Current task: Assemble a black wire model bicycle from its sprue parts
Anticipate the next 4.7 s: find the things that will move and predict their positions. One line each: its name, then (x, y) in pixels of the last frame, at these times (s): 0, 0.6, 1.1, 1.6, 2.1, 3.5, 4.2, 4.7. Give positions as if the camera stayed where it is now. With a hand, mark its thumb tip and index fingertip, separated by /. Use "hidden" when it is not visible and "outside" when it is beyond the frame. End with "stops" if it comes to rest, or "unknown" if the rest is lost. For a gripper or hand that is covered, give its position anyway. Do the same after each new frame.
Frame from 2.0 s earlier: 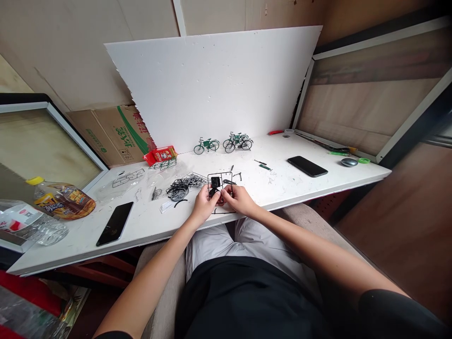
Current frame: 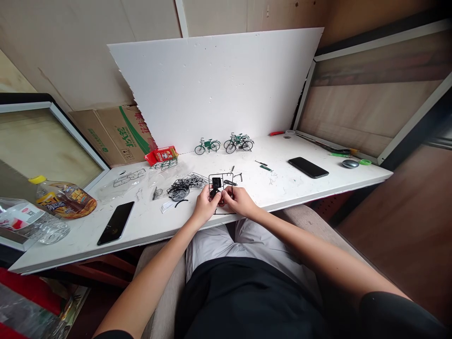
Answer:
right hand: (223, 192)/(225, 201) (223, 193)/(225, 201) (223, 192)/(226, 200) (223, 193)/(226, 200) (223, 193)/(226, 200) (223, 192)/(223, 186) (223, 193)/(223, 188) (225, 190)/(224, 180)

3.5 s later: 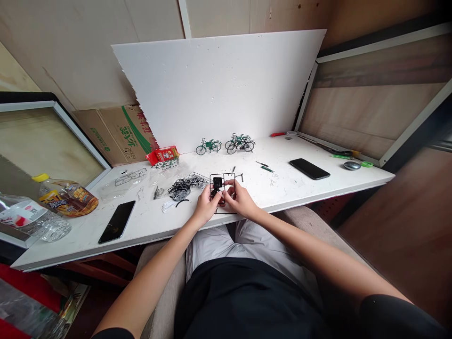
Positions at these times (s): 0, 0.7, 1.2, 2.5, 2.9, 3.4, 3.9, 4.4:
right hand: (223, 192)/(223, 186) (223, 193)/(224, 188) (226, 191)/(225, 180) (221, 193)/(219, 188) (222, 192)/(219, 188) (219, 195)/(218, 191) (219, 197)/(219, 193) (219, 197)/(220, 196)

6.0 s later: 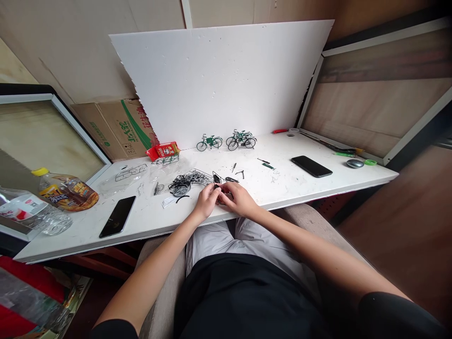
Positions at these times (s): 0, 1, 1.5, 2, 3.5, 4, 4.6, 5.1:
right hand: (220, 194)/(221, 193) (220, 193)/(221, 193) (224, 187)/(222, 190) (227, 183)/(227, 185) (225, 187)/(226, 183) stops

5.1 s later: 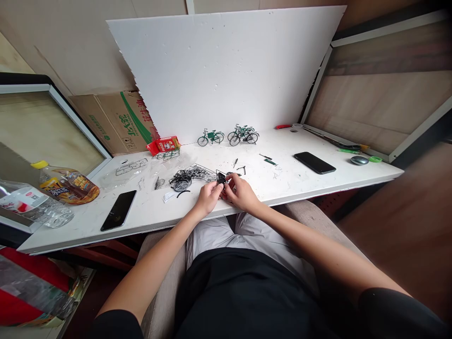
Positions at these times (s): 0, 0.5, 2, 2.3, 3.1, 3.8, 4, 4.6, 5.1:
left hand: (223, 184)/(224, 190) (224, 184)/(224, 190) (226, 187)/(227, 185) (225, 187)/(225, 185) (225, 187)/(223, 178) stops
right hand: (226, 185)/(225, 181) (225, 185)/(225, 181) (229, 180)/(224, 175) stops

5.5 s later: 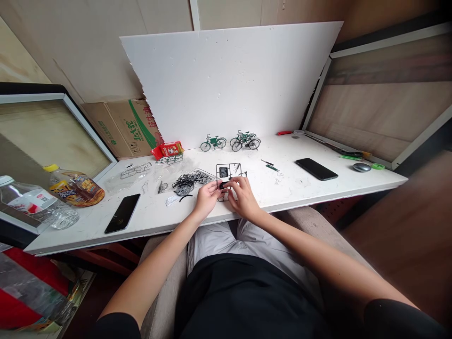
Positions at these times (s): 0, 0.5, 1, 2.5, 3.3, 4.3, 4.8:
black plastic sprue frame: (228, 181) (227, 180) (232, 181) (229, 186) (229, 190) stops

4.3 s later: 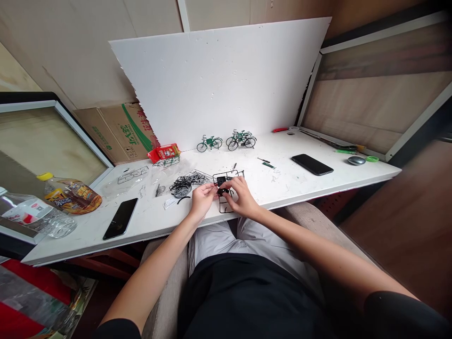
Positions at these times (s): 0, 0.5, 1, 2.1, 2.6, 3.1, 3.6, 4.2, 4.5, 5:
small black plastic part: (222, 191) (223, 190) (223, 191) (220, 193) (217, 192) (216, 189) (218, 190) (244, 175) hidden hidden
left hand: (220, 186)/(216, 186) (220, 185)/(218, 187) (221, 187)/(215, 193) (217, 183)/(217, 187) (215, 182)/(215, 185) (214, 182)/(212, 184) (215, 181)/(213, 185) (210, 179)/(207, 182) (217, 182)/(210, 181) (224, 188)/(223, 184)
right hand: (227, 193)/(221, 189) (223, 194)/(221, 189) (225, 196)/(225, 201) (219, 201)/(220, 198) (222, 194)/(219, 191) (221, 194)/(221, 192) (224, 194)/(218, 190) (240, 173)/(242, 173) (238, 174)/(236, 170) (227, 187)/(222, 178)

